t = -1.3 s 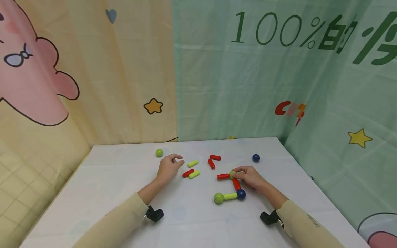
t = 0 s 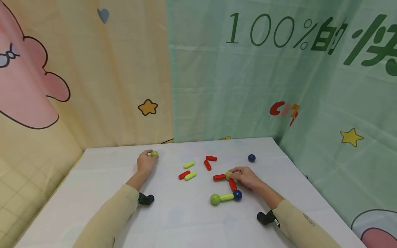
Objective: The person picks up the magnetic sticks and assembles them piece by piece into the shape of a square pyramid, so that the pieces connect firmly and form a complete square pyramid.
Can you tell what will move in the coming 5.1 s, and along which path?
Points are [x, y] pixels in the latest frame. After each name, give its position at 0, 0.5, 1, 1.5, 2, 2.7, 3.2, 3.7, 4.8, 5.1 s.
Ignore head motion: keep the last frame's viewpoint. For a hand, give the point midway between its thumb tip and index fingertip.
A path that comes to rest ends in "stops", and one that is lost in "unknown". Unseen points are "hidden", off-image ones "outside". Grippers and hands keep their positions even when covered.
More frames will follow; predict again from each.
green magnetic ball: [154, 154] [156, 154] [160, 157] [169, 158] [191, 172] [205, 180] [210, 179] stops
left hand: [152, 154] [153, 155] [157, 157] [168, 159] [189, 171] [205, 181] [210, 181] [210, 180] [216, 189] [211, 174]

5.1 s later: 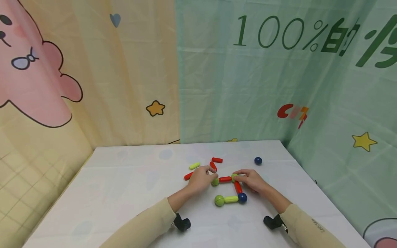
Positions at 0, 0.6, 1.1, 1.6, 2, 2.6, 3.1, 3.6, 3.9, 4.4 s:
red magnetic stick: [217, 160] [217, 160] [217, 160] [219, 160] [219, 160] [219, 159] [219, 155] [215, 163] [213, 170] [209, 180]
left hand: [216, 176] [215, 165] [215, 160] [215, 160] [215, 161] [216, 161] [215, 158] [211, 166] [208, 173] [204, 184]

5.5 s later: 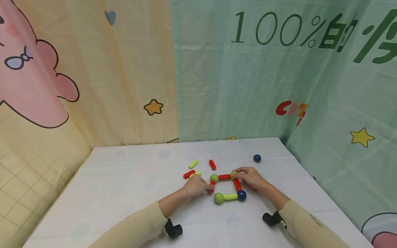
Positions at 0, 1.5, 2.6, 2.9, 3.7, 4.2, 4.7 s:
left hand: [211, 191] [207, 180] [211, 166] stops

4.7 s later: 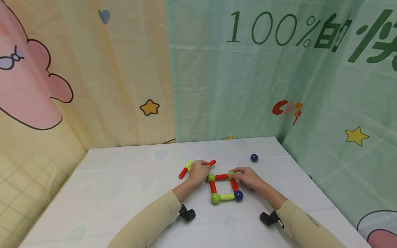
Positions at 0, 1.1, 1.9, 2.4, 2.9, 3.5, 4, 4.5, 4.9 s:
green magnetic ball: [211, 178] [211, 178] [211, 178] [211, 178] [211, 178] [224, 167] [231, 168] stops
red magnetic stick: [213, 187] [213, 187] [213, 187] [213, 187] [213, 187] [218, 172] [221, 171] stops
red magnetic stick: [212, 163] [213, 171] [216, 185] [216, 189] [216, 189] [211, 170] [213, 166] stops
magnetic stick and ball frame: [224, 187] [224, 187] [224, 187] [224, 187] [225, 187] [225, 180] stops
left hand: [208, 166] [211, 176] [213, 188] [214, 193] [215, 197] [209, 176] [210, 170] [209, 169] [194, 166]
right hand: [229, 175] [228, 176] [229, 175] [228, 176] [229, 175] [237, 181] [237, 185] [229, 168] [229, 168]

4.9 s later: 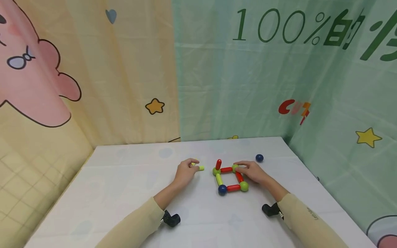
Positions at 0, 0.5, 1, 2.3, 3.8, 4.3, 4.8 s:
red magnetic stick: [188, 169] [188, 166] [184, 163] [184, 173] [217, 181] stops
left hand: [198, 165] [188, 167] [185, 166] [183, 174] [216, 180] [221, 181] [219, 179]

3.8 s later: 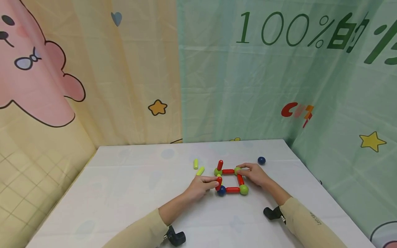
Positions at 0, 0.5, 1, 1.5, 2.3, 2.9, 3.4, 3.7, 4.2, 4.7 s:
green magnetic ball: [238, 171] [238, 171] [238, 171] [238, 171] [240, 176] [244, 186] [243, 190] stops
red magnetic stick: [228, 172] [228, 172] [228, 172] [228, 172] [232, 172] [238, 177] stops
red magnetic stick: [220, 165] [220, 165] [220, 165] [220, 165] [224, 162] [234, 163] stops
red magnetic stick: [219, 183] [223, 183] [221, 182] [221, 182] [215, 176] [216, 168] stops
left hand: [218, 183] [223, 183] [221, 181] [222, 185] [214, 181] [213, 173] [214, 171] [213, 171] [208, 170] [202, 171]
right hand: [236, 171] [236, 171] [236, 171] [236, 171] [239, 177] [243, 187] [241, 183] [238, 170] stops

